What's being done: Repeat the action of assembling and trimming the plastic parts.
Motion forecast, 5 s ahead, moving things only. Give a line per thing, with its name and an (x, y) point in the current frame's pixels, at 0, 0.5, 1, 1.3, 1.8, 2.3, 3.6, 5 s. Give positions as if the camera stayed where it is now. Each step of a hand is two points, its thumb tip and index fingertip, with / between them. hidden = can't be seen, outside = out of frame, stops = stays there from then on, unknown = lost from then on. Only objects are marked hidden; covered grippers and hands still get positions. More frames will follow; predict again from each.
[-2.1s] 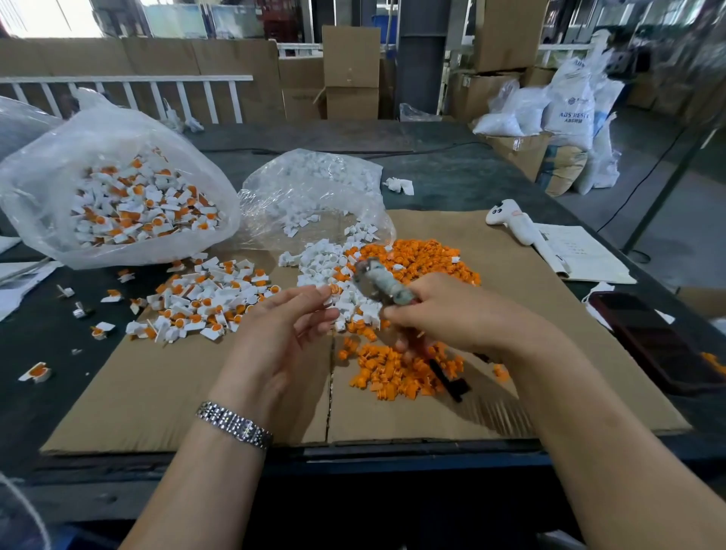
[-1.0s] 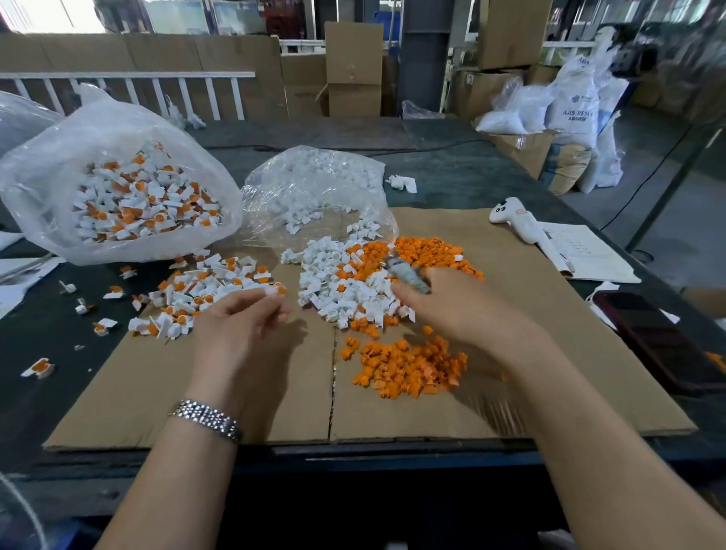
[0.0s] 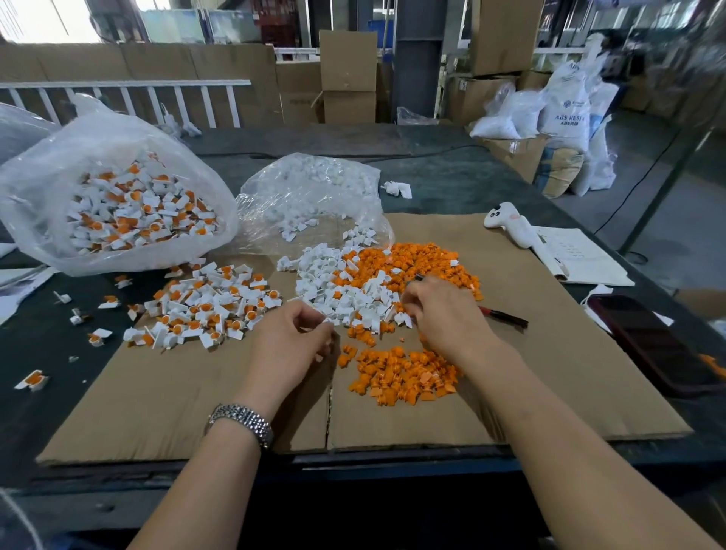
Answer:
cutting pliers with red and black handles: (483, 311) (483, 311) (483, 311) (483, 311) (483, 311) (483, 311) (436, 299) (358, 313)
small white and orange plastic part: (329, 322) (330, 314) (333, 312) (336, 313) (336, 322) (329, 312) (328, 315) (308, 287)
left hand: (328, 321)/(324, 325) (328, 319)/(328, 310) (331, 331)/(330, 312) (336, 336)/(334, 316) (335, 331)/(335, 316) (330, 324)/(332, 311) (325, 316)/(324, 314) (303, 292)/(299, 292)
right hand: (411, 302)/(405, 300) (385, 303)/(394, 295) (348, 311)/(344, 299) (348, 307)/(345, 303) (347, 313)/(341, 304) (342, 315)/(336, 297) (432, 312)/(452, 308) (330, 311)/(359, 345)

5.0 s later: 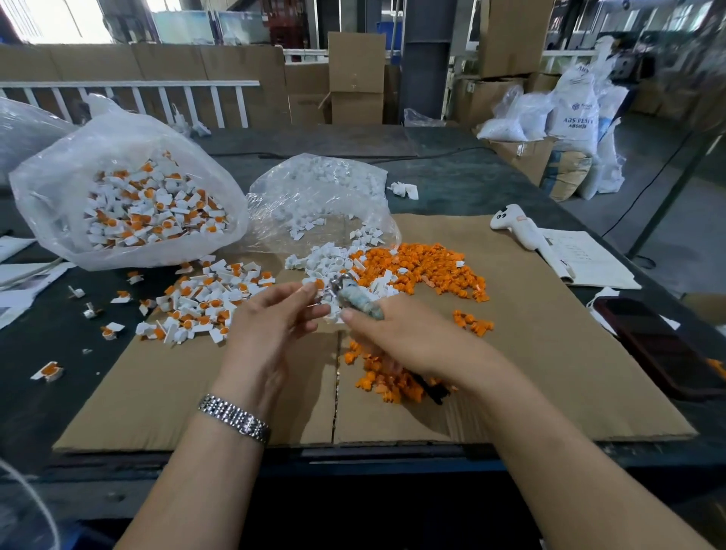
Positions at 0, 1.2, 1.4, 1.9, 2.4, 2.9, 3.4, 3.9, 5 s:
cutting pliers with red and black handles: (370, 307) (469, 304) (469, 304) (469, 304) (469, 304) (469, 304) (469, 304) (469, 304) (379, 303)
small white and orange plastic part: hidden hidden (336, 309) (342, 315) (346, 316) (341, 313) (342, 312) (341, 317) (329, 286)
left hand: (312, 289)/(308, 289) (327, 314)/(330, 303) (336, 316)/(336, 303) (342, 327)/(348, 308) (344, 326)/(349, 306) (339, 326)/(344, 307) (349, 318)/(350, 312) (347, 325)/(342, 323) (327, 287)/(326, 286)
right hand: (339, 308)/(366, 342) (424, 335)/(422, 326) (427, 327)/(426, 327) (370, 308)/(386, 296) (356, 307)/(354, 305) (353, 319)/(344, 302) (352, 316)/(347, 300) (346, 326)/(342, 307) (365, 316)/(379, 344)

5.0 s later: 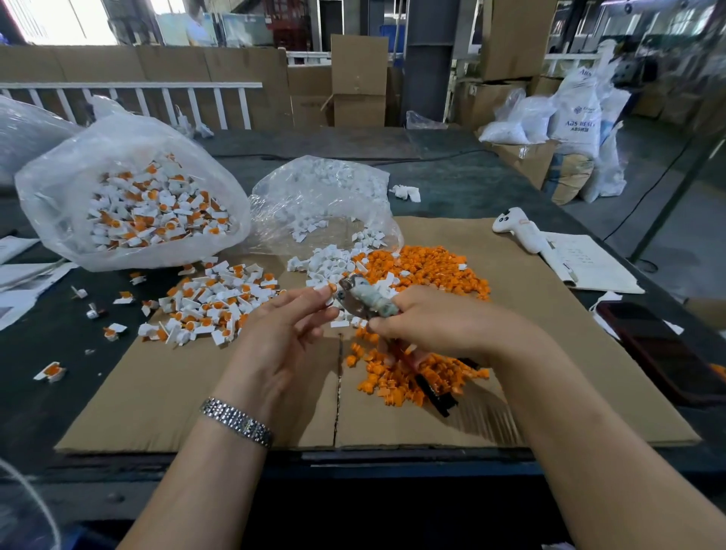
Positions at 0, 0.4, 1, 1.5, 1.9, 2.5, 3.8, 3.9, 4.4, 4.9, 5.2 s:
cutting pliers with red and black handles: (383, 307) (375, 317) (397, 312) (442, 298) (461, 310) stops
small white and orange plastic part: (331, 289) (333, 296) (314, 303) hidden hidden hidden hidden hidden hidden hidden hidden
left hand: (330, 290)/(328, 289) (332, 300)/(326, 297) (309, 308)/(307, 305) (326, 317)/(332, 311) (347, 312)/(343, 309) (337, 319)/(343, 309) (346, 326)/(351, 308) (344, 322)/(350, 306) (338, 325)/(346, 307) (340, 321)/(339, 312) (348, 321)/(340, 318)
right hand: (367, 319)/(381, 347) (348, 320)/(375, 351) (366, 318)/(398, 352) (427, 301)/(463, 296) (412, 297)/(423, 290) (387, 329)/(381, 325) (350, 304)/(351, 311) (347, 303)/(351, 309) (352, 320)/(345, 305) (349, 319)/(347, 301) (349, 325)/(345, 306)

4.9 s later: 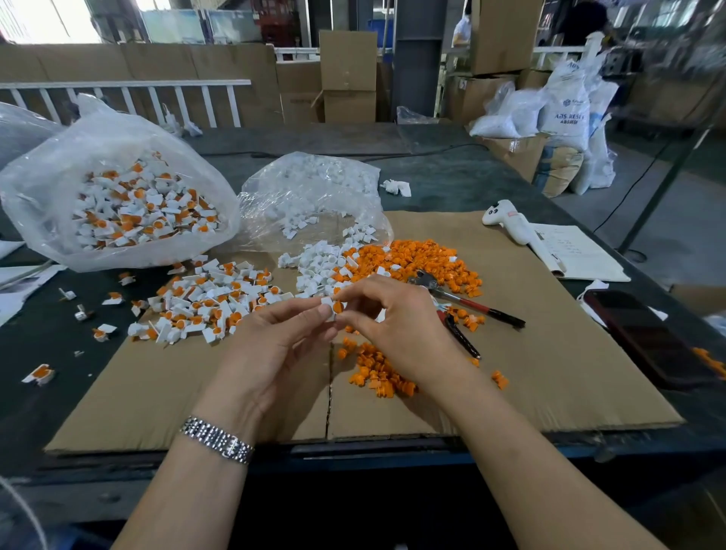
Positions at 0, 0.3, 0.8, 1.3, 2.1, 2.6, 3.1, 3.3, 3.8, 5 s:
cutting pliers with red and black handles: (449, 301) (449, 301) (434, 295) (372, 294) (355, 311) (424, 282) (427, 288) (456, 303) stops
small white and orange plastic part: (332, 307) (334, 309) (324, 304) (323, 285) (322, 299) hidden hidden hidden hidden hidden
left hand: (329, 314)/(329, 306) (337, 314)/(330, 312) (323, 309)/(322, 308) (319, 287)/(318, 288) (322, 304)/(318, 303) (247, 292)/(247, 291) (353, 320)/(350, 315) (340, 308)/(343, 307) (345, 314)/(343, 307) (344, 298)/(347, 301)
right hand: (338, 312)/(336, 295) (339, 318)/(334, 300) (437, 313)/(456, 315) (364, 311)/(373, 328) (337, 323)/(362, 340) (410, 291)/(438, 304) (408, 294)/(448, 288) (424, 290)/(438, 280) (386, 319)/(391, 316) (368, 289)/(368, 290)

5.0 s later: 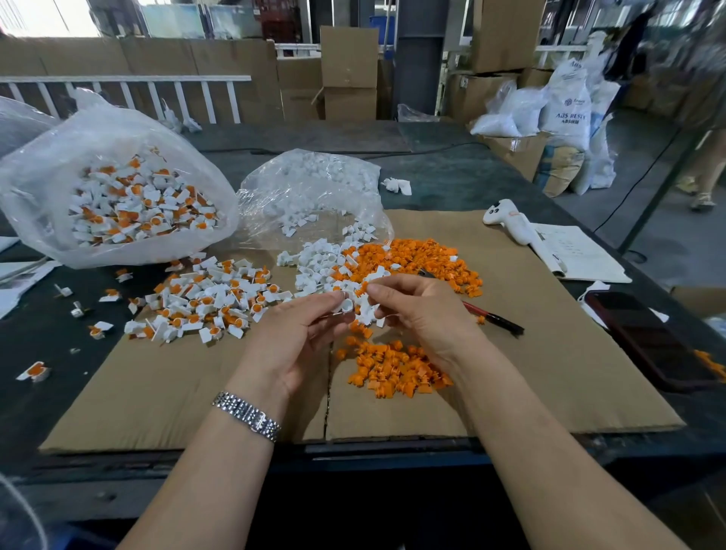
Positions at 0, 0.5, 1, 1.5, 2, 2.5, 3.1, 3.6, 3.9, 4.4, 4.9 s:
cutting pliers with red and black handles: (471, 307) (471, 307) (471, 307) (471, 307) (471, 307) (471, 307) (431, 291) (372, 302) (362, 308) (353, 305) (412, 278)
small white and orange plastic part: (344, 301) (344, 297) (339, 299) (340, 306) (340, 310) (341, 313) (329, 305) (328, 278) (325, 280) (325, 283) hidden
left hand: (344, 297)/(347, 300) (342, 313)/(341, 300) (343, 309)/(338, 296) (341, 316)/(342, 303) (342, 318)/(336, 319) (340, 316)/(336, 313) (327, 306)/(324, 302) (325, 280)/(325, 281) (324, 286)/(320, 286) (322, 290)/(321, 291) (238, 294)/(235, 281)
right hand: (368, 288)/(368, 290) (358, 292)/(360, 294) (345, 305)/(350, 295) (348, 312)/(349, 297) (345, 319)/(347, 308) (341, 325)/(348, 303) (432, 306)/(454, 298) (359, 313)/(370, 341) (343, 312)/(354, 340) (331, 310)/(356, 338) (392, 283)/(417, 303)

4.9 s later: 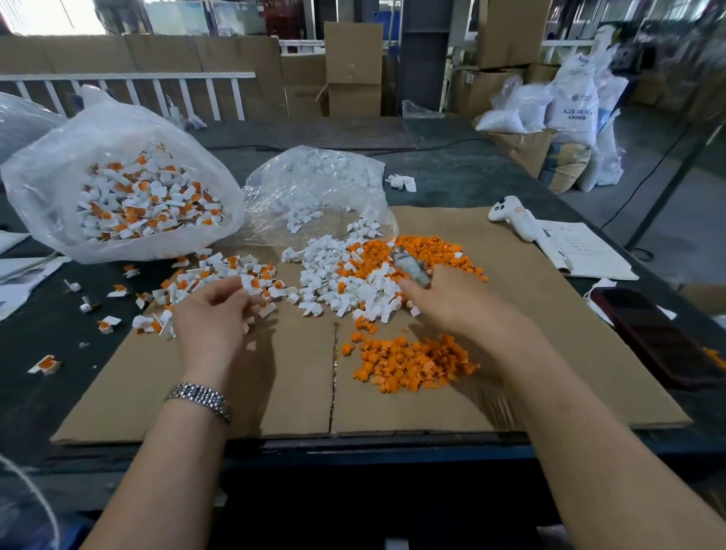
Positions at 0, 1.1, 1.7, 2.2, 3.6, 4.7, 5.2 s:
cutting pliers with red and black handles: (417, 273) (458, 299) (458, 299) (458, 299) (458, 299) (438, 269) (379, 300)
small white and orange plastic part: hidden (321, 303) (334, 307) (336, 305) (334, 298) (330, 290) (336, 284)
left hand: (243, 289)/(241, 277) (320, 301)/(317, 297) (330, 316)/(341, 302) (332, 310)/(341, 295) (336, 304)/(334, 301) (327, 293)/(324, 293) (335, 285)/(329, 285)
right hand: (397, 279)/(422, 299) (364, 316)/(377, 315) (353, 292)/(347, 290) (345, 294)/(338, 291) (341, 306)/(336, 290) (434, 284)/(444, 298) (362, 315)/(369, 331)

